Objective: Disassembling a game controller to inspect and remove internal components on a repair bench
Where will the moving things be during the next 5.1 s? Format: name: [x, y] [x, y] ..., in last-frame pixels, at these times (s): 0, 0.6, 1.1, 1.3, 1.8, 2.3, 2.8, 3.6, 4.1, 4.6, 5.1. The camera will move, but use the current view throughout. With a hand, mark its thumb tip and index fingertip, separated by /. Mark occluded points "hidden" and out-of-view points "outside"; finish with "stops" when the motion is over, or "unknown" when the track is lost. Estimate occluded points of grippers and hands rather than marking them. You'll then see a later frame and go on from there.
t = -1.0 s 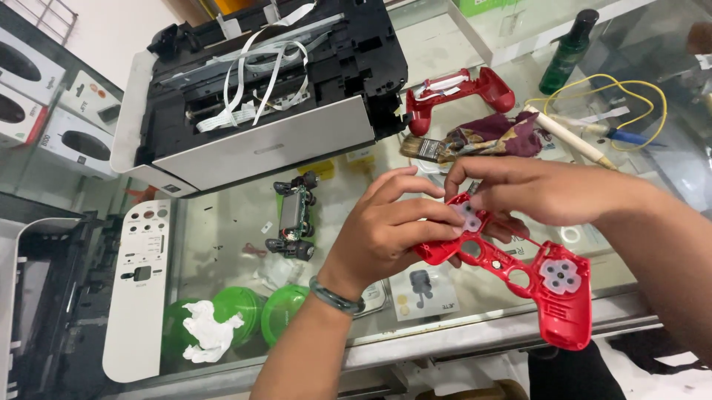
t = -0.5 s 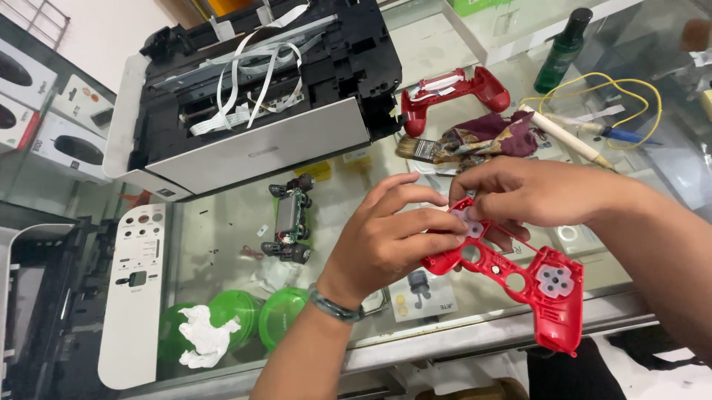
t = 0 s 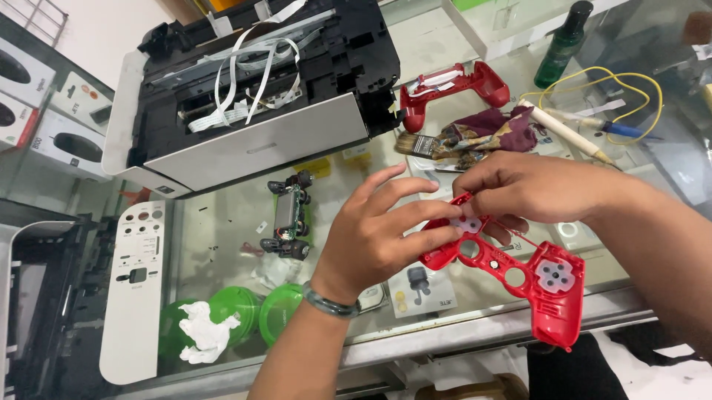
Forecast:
red controller front shell with rubber button pads: [497, 263] [499, 257] [493, 253] [483, 256] [480, 256] [483, 252] [481, 257] [475, 258] stops
left hand: [450, 225]/[458, 229] [448, 231]/[453, 213] [405, 213]/[429, 182] [423, 221]/[431, 198] [426, 227]/[430, 203] [421, 226]/[430, 199] [427, 226]/[430, 202] [425, 221]/[429, 195] [432, 225]/[428, 199] [435, 229]/[428, 196] [436, 231]/[427, 198]
right hand: [469, 210]/[486, 229] [461, 194]/[458, 225] [452, 203]/[458, 228] [443, 212]/[443, 239] [440, 210]/[443, 236] [440, 204]/[441, 233] [437, 208]/[450, 238] [445, 208]/[437, 231] [437, 208]/[427, 232] [441, 208]/[432, 232] [438, 212]/[440, 241]

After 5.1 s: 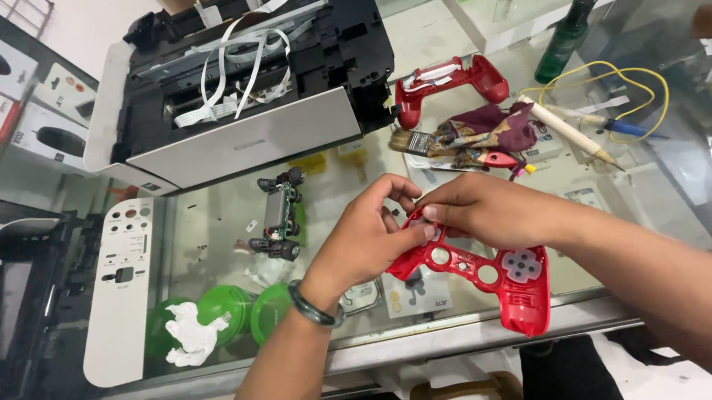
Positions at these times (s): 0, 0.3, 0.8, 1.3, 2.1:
red controller front shell with rubber button pads: [467, 263] [466, 260] [461, 265] [471, 259] [434, 200]
left hand: [428, 232]/[419, 197] [429, 235]/[419, 194] [432, 235]/[410, 190] [420, 215]/[405, 186] [367, 175]/[370, 201]
right hand: [431, 211]/[432, 242] [431, 209]/[432, 237] [428, 210]/[419, 235] [431, 207]/[410, 228] [468, 100]/[445, 132]

